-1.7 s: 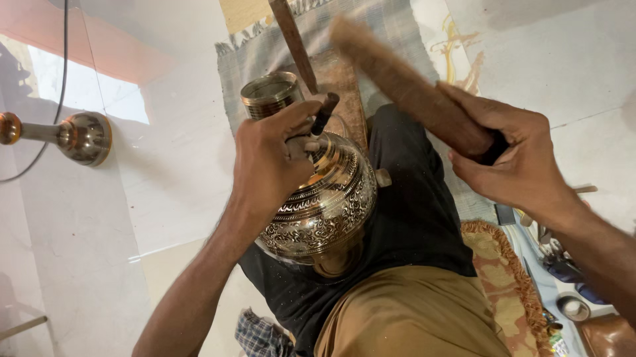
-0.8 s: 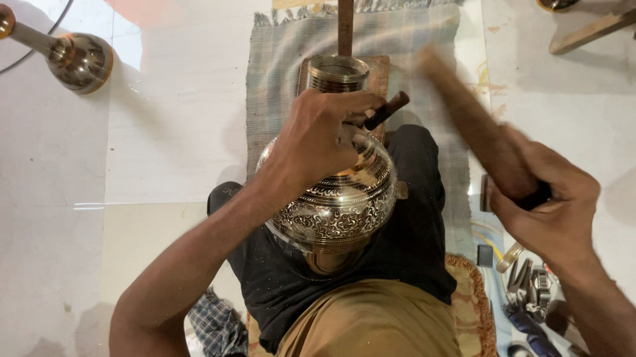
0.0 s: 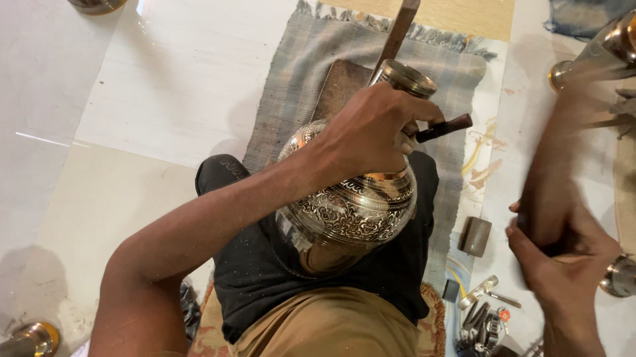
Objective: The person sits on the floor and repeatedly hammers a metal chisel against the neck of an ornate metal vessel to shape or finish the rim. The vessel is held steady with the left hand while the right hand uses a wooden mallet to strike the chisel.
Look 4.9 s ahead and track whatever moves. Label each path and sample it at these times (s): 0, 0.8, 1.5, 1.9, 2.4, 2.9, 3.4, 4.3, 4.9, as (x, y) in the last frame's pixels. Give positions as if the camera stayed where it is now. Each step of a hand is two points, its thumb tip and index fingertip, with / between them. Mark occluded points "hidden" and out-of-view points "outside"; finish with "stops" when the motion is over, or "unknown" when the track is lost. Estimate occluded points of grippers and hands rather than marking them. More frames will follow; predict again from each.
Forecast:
wooden mallet stick: (556, 164) (509, 183) (536, 187) (499, 180) (512, 170) (490, 165) (541, 156) (518, 176) (524, 181)
small dark metal chisel: (440, 129) (438, 131) (434, 138) (433, 138) (419, 144) (416, 145) (422, 143) (427, 144) (422, 134)
ornate engraved metal vase: (353, 188) (348, 186) (381, 187) (387, 186) (384, 183) (381, 186) (385, 187) (380, 192) (374, 191)
left hand: (399, 139)/(432, 123) (392, 139)/(427, 126) (393, 137)/(436, 126) (394, 132)/(437, 130) (397, 144)/(424, 134) (384, 138)/(422, 137) (385, 138)/(425, 132) (396, 139)/(429, 132) (401, 134)/(426, 127)
right hand: (509, 230)/(538, 183) (505, 241)/(536, 189) (521, 238)/(559, 191) (511, 246)/(527, 196) (513, 228)/(546, 169) (508, 231)/(526, 171) (516, 215)/(580, 149) (525, 235)/(552, 173) (532, 240)/(560, 180)

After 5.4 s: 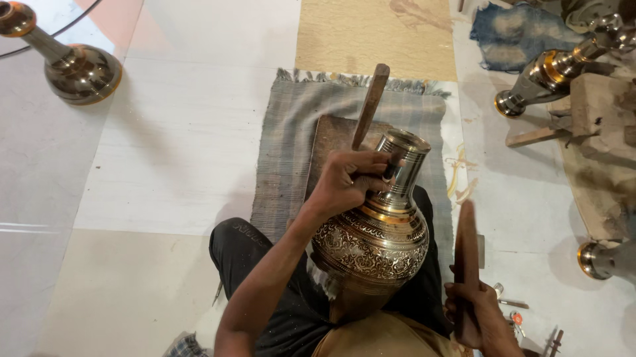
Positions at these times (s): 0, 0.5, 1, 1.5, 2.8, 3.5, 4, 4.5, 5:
wooden mallet stick: (467, 270) (491, 221) (485, 161) (490, 141) (454, 139) (418, 154) (415, 137) (408, 146) (413, 119)
small dark metal chisel: (392, 169) (406, 179) (406, 180) (405, 179) (400, 174) (390, 171) (389, 167) (383, 169) (383, 168)
left hand: (384, 180)/(392, 165) (385, 183)/(400, 172) (389, 198)/(399, 172) (382, 187)/(400, 172) (372, 174)/(393, 167) (373, 172)/(389, 163) (371, 167)/(385, 167) (371, 170)/(386, 168) (368, 171)/(381, 169)
right hand: (448, 286)/(448, 272) (467, 285)/(473, 255) (481, 239)/(498, 219) (486, 228)/(500, 202) (482, 217)/(498, 196) (483, 225)/(480, 190) (468, 209)/(473, 182) (471, 210)/(468, 183) (455, 194)/(463, 168)

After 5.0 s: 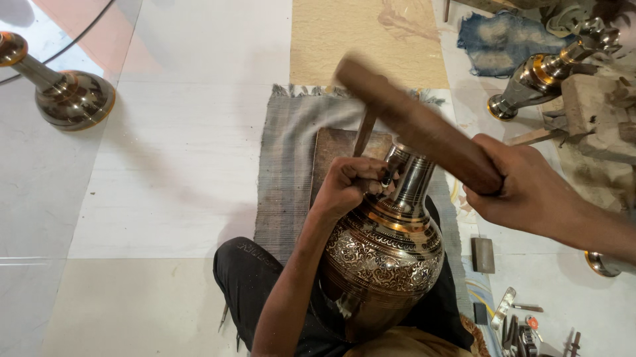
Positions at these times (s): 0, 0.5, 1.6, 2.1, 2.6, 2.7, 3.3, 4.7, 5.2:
wooden mallet stick: (419, 125) (409, 130) (492, 165) (470, 170) (414, 152) (410, 141) (397, 137) stops
small dark metal chisel: (389, 175) (386, 171) (396, 172) (398, 182) (392, 178) (393, 174) (391, 173) (382, 167) (376, 160)
left hand: (373, 178)/(387, 176) (374, 179)/(387, 170) (388, 185)/(398, 170) (390, 185)/(400, 176) (385, 179)/(394, 175) (386, 177)/(396, 173) (388, 181)/(391, 176) (384, 178)/(385, 174) (378, 170)/(376, 167)
right hand: (466, 195)/(471, 170) (461, 197)/(469, 177) (466, 230)/(471, 210) (490, 248)/(500, 201) (503, 218)/(494, 186) (482, 213)/(479, 176) (464, 205)/(454, 164) (486, 196)/(474, 167) (479, 192)/(467, 161)

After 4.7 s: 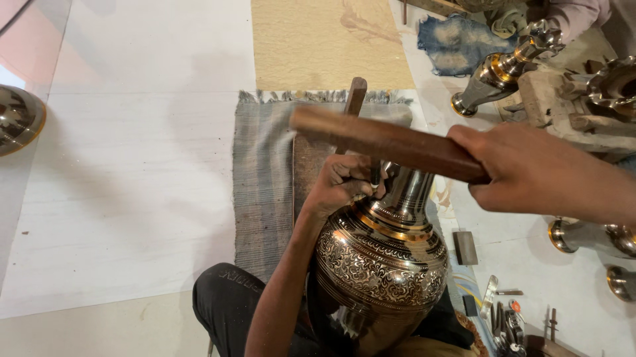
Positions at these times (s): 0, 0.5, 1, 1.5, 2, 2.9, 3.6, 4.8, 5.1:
wooden mallet stick: (390, 145) (389, 141) (468, 216) (421, 227) (423, 218) (474, 168) (444, 190) (465, 174) (438, 178)
small dark metal chisel: (376, 174) (368, 168) (357, 141) (412, 152) (417, 169) (408, 166) (410, 178) (402, 179) (398, 182)
ornate engraved metal vase: (382, 256) (383, 254) (392, 245) (399, 224) (409, 221) (411, 221) (415, 221) (401, 221) (407, 223)
left hand: (377, 185)/(379, 180) (370, 177)/(370, 174) (365, 166)/(361, 140) (393, 169)/(413, 145) (394, 185)/(422, 158) (389, 191)/(415, 152) (389, 190)/(421, 160) (375, 193)/(407, 168) (382, 181)/(405, 168)
right hand: (483, 195)/(468, 168) (473, 191)/(457, 163) (447, 247)/(451, 232) (423, 262)/(430, 233) (431, 255)/(442, 218) (482, 214)/(506, 174) (461, 229)/(472, 193) (471, 217)/(494, 178) (463, 216)/(471, 180)

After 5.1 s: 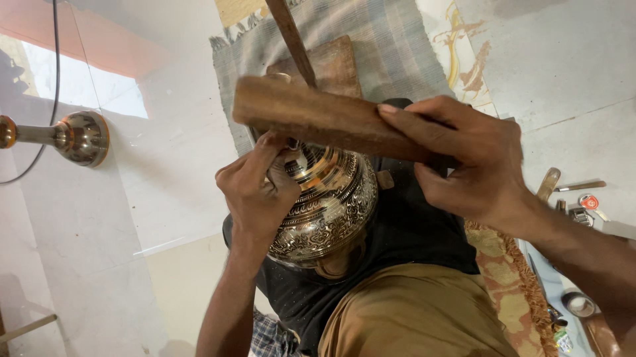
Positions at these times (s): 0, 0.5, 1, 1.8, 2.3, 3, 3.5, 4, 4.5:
wooden mallet stick: (343, 121) (364, 105) (380, 104) (392, 143) (412, 98) (410, 115) (385, 105) (331, 117) (335, 110)
small dark metal chisel: (291, 145) (310, 137) (315, 135) (320, 148) (319, 135) (329, 135) (321, 136) (311, 133) (325, 129)
ornate engraved metal vase: (316, 192) (312, 197) (310, 200) (311, 207) (308, 210) (315, 213) (313, 217) (326, 206) (330, 205)
left hand: (274, 149)/(286, 127) (275, 156)/(299, 126) (280, 161)/(299, 125) (293, 153)/(316, 129) (300, 164)/(300, 133) (298, 151)/(310, 131) (301, 144)/(302, 130) (303, 139)/(304, 127) (301, 138)/(312, 127)
right hand: (419, 154)/(391, 109) (418, 167)/(416, 106) (420, 157)/(411, 99) (434, 176)/(421, 126) (430, 155)/(423, 101) (438, 159)/(428, 112) (442, 156)/(397, 85) (402, 165)/(341, 94) (406, 174)/(342, 103)

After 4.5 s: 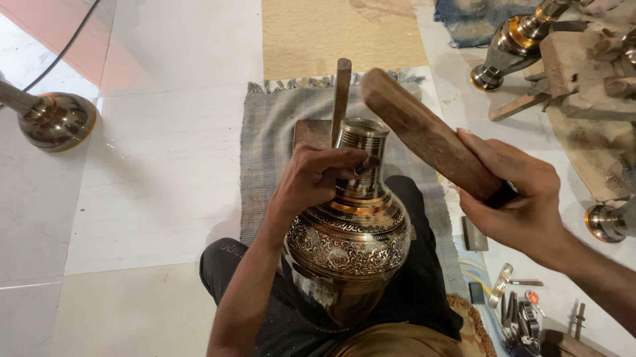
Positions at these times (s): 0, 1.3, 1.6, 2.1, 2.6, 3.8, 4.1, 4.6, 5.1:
wooden mallet stick: (437, 138) (413, 136) (414, 131) (419, 135) (413, 125) (407, 112) (397, 83) (400, 94) (394, 97)
small dark metal chisel: (365, 165) (360, 156) (360, 151) (365, 151) (358, 150) (353, 146) stops
ornate engraved metal vase: (348, 228) (353, 233) (352, 230) (356, 236) (352, 238) (353, 239) (350, 233) (356, 236) (358, 236)
left hand: (336, 167)/(359, 159) (337, 158)/(356, 149) (340, 157)/(355, 144) (346, 157)/(360, 154) (346, 154)/(352, 160) (355, 157)/(358, 144) (353, 155)/(355, 151) (352, 158)/(352, 164) (348, 158)/(353, 150)
right hand: (464, 194)/(463, 130) (466, 172)/(430, 117) (481, 172)/(442, 120) (475, 178)/(436, 119) (473, 164)/(432, 108) (474, 140)/(420, 92) (449, 126)/(413, 67) (469, 124)/(414, 83) (453, 121)/(413, 93)

